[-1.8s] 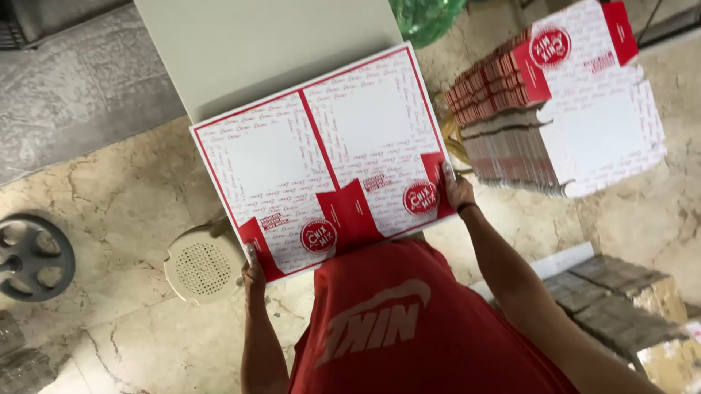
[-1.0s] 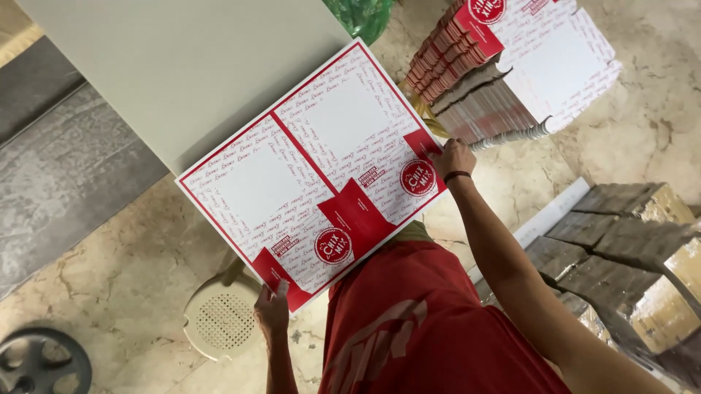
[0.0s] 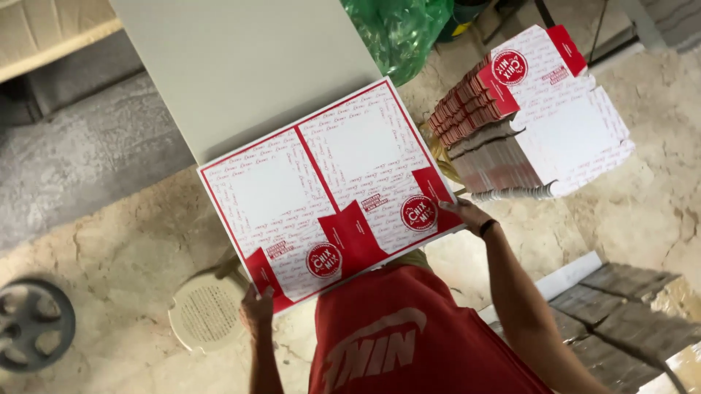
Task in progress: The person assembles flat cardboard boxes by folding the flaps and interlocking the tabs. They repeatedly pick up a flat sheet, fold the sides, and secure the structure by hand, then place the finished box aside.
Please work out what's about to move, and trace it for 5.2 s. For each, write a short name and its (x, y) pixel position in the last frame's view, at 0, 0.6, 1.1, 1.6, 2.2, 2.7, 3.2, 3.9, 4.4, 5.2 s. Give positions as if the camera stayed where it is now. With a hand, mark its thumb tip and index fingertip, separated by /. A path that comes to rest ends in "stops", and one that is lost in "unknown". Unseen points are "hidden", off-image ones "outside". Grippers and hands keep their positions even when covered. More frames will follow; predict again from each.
red and white printed cardboard sheet: (330, 195) (334, 199) (338, 213) (335, 210) (327, 195) (330, 199) (333, 195) (334, 190) (329, 208) (323, 209)
left hand: (270, 289)/(266, 282) (267, 294)/(256, 295) (287, 321)/(275, 320) (285, 294)/(254, 294) (413, 215)/(418, 174) (406, 176)/(410, 142) (417, 168)/(408, 139) (403, 169)/(420, 148) (399, 182)/(417, 156) (369, 237)/(377, 198)
right hand: (439, 204)/(437, 204) (445, 205)/(442, 213) (450, 216)/(450, 227) (445, 211)/(450, 226) (441, 214)/(446, 232) (422, 170)/(424, 190) (430, 161)/(427, 181) (445, 140)/(451, 157) (434, 183)/(438, 184) (371, 271)/(371, 273)

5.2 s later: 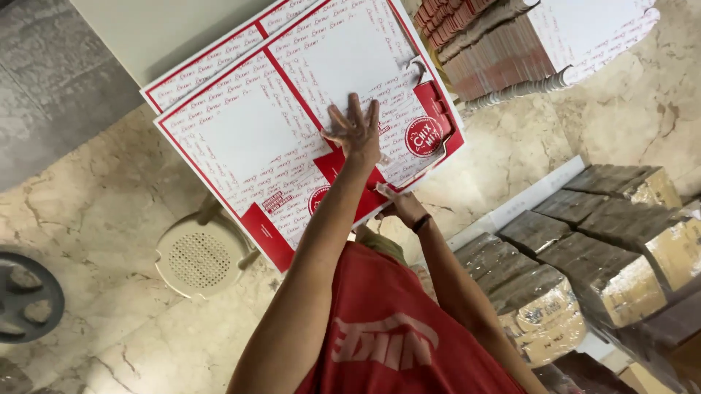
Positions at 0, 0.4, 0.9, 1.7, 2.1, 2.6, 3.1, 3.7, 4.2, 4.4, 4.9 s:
red and white printed cardboard sheet: (312, 123) (319, 124) (325, 131) (317, 133) (316, 127) (325, 142) (326, 146) (317, 138) (314, 124) (319, 121) (301, 126)
left hand: (368, 151)/(373, 103) (376, 150)/(374, 100) (330, 223)/(321, 171) (335, 198)/(323, 157) (336, 188)/(328, 133) (305, 220)/(304, 165) (302, 220)/(298, 171) (250, 217)/(252, 221) (242, 215)/(248, 220) (223, 206)/(248, 203) (213, 208)/(227, 222)
right hand: (375, 186)/(373, 190) (381, 193)/(374, 202) (342, 224)/(350, 214) (361, 201)/(354, 210) (352, 193)/(355, 183) (328, 241)/(330, 246) (293, 262)/(294, 268) (305, 277)/(322, 279) (262, 227)/(262, 221) (238, 192)/(255, 199) (235, 198)/(258, 209)

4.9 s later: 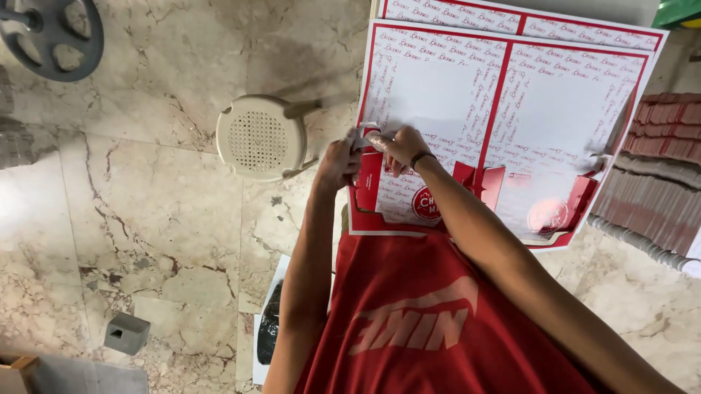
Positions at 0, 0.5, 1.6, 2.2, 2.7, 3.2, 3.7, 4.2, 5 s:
left hand: (350, 130)/(355, 152) (399, 138)/(389, 98) (462, 152)/(449, 120) (461, 148)/(454, 96) (473, 157)/(467, 135) (406, 210)/(397, 207) (498, 161)/(476, 152) (503, 164)/(489, 164) (496, 146)/(491, 164)
right hand: (374, 138)/(384, 162) (380, 153)/(383, 153) (473, 170)/(467, 192) (498, 166)/(493, 182) (495, 165)/(481, 185) (484, 168)/(473, 186) (520, 148)/(511, 170) (495, 139)/(503, 159) (506, 155)/(514, 166)

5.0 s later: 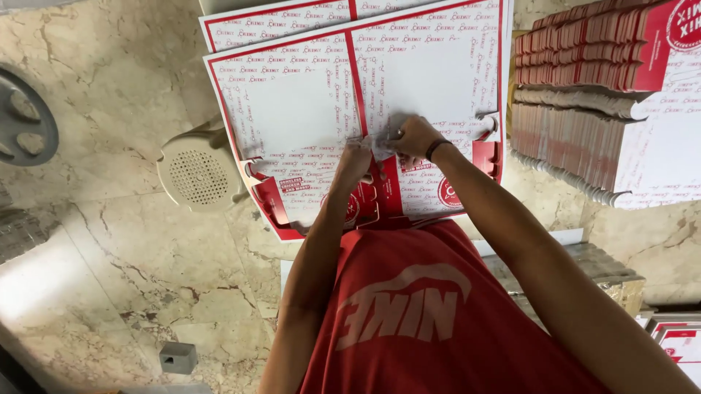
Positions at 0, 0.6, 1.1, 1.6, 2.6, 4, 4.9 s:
red and white printed cardboard sheet: (364, 126) (361, 126) (364, 127) (366, 123) (369, 133) (363, 146) (317, 184)
left hand: (372, 142)/(378, 158) (389, 146)/(389, 154) (385, 137)/(382, 146) (387, 154)/(387, 157) (403, 145)/(399, 166) (289, 70)/(270, 38) (216, 235)/(222, 212)
right hand: (385, 147)/(398, 155) (389, 153)/(386, 146) (376, 154)/(391, 153) (374, 141)/(390, 147) (395, 137)/(404, 145) (398, 227)/(398, 229) (391, 215)/(390, 202)

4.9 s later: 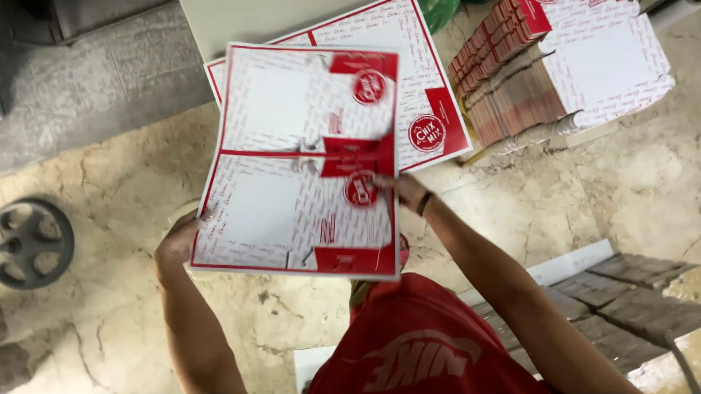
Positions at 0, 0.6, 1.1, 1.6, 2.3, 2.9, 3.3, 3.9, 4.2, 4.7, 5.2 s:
red and white printed cardboard sheet: (305, 159) (364, 167) (360, 142) (331, 125) (335, 112) (336, 117) (333, 112) (339, 104) (344, 102) (340, 121) (332, 122)
left hand: (214, 216)/(221, 206) (412, 254)/(413, 249) (269, 245)/(251, 240) (255, 221)/(243, 209) (446, 145)/(423, 108) (437, 155)/(433, 116) (428, 159)/(439, 115) (426, 154)/(442, 112) (437, 152)/(444, 112) (366, 174)/(402, 158) (367, 173)/(405, 154)
right hand: (378, 180)/(378, 178) (452, 226)/(452, 221) (477, 166)/(467, 162) (452, 164)/(450, 160) (459, 166)/(454, 163) (456, 165)/(456, 162) (447, 166)/(453, 162) (446, 160)/(453, 172) (457, 158)/(469, 169) (404, 175)/(397, 190) (381, 179)/(380, 195)

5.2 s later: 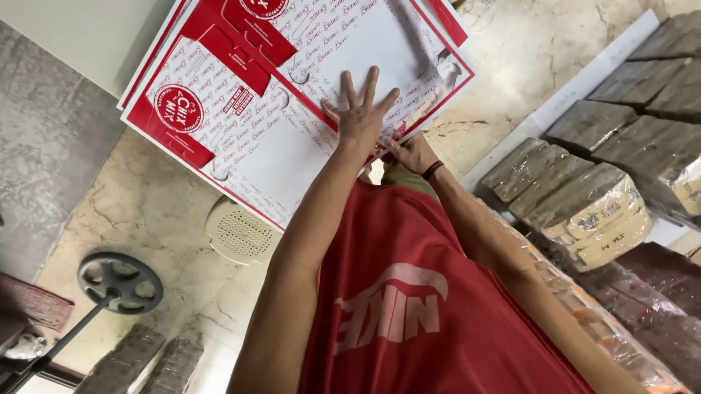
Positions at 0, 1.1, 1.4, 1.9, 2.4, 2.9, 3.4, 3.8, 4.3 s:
red and white printed cardboard sheet: (298, 96) (307, 97) (305, 98) (309, 108) (311, 93) (321, 82) (335, 82) (320, 78) (317, 75)
die-cut cardboard box blank: hidden hidden hidden hidden hidden hidden (388, 3) outside outside
left hand: (366, 133)/(398, 89) (350, 110)/(395, 86) (354, 117)/(396, 86) (369, 108)/(404, 71) (406, 100)/(399, 80) (466, 104)/(458, 82) (430, 140)/(418, 128) (442, 115)/(427, 97) (405, 113)/(393, 87)
right hand: (385, 135)/(391, 150) (370, 144)/(376, 161) (368, 137)/(380, 136) (372, 145)/(376, 146) (414, 114)/(413, 110) (492, 62)/(483, 62) (456, 32)/(452, 29) outside outside

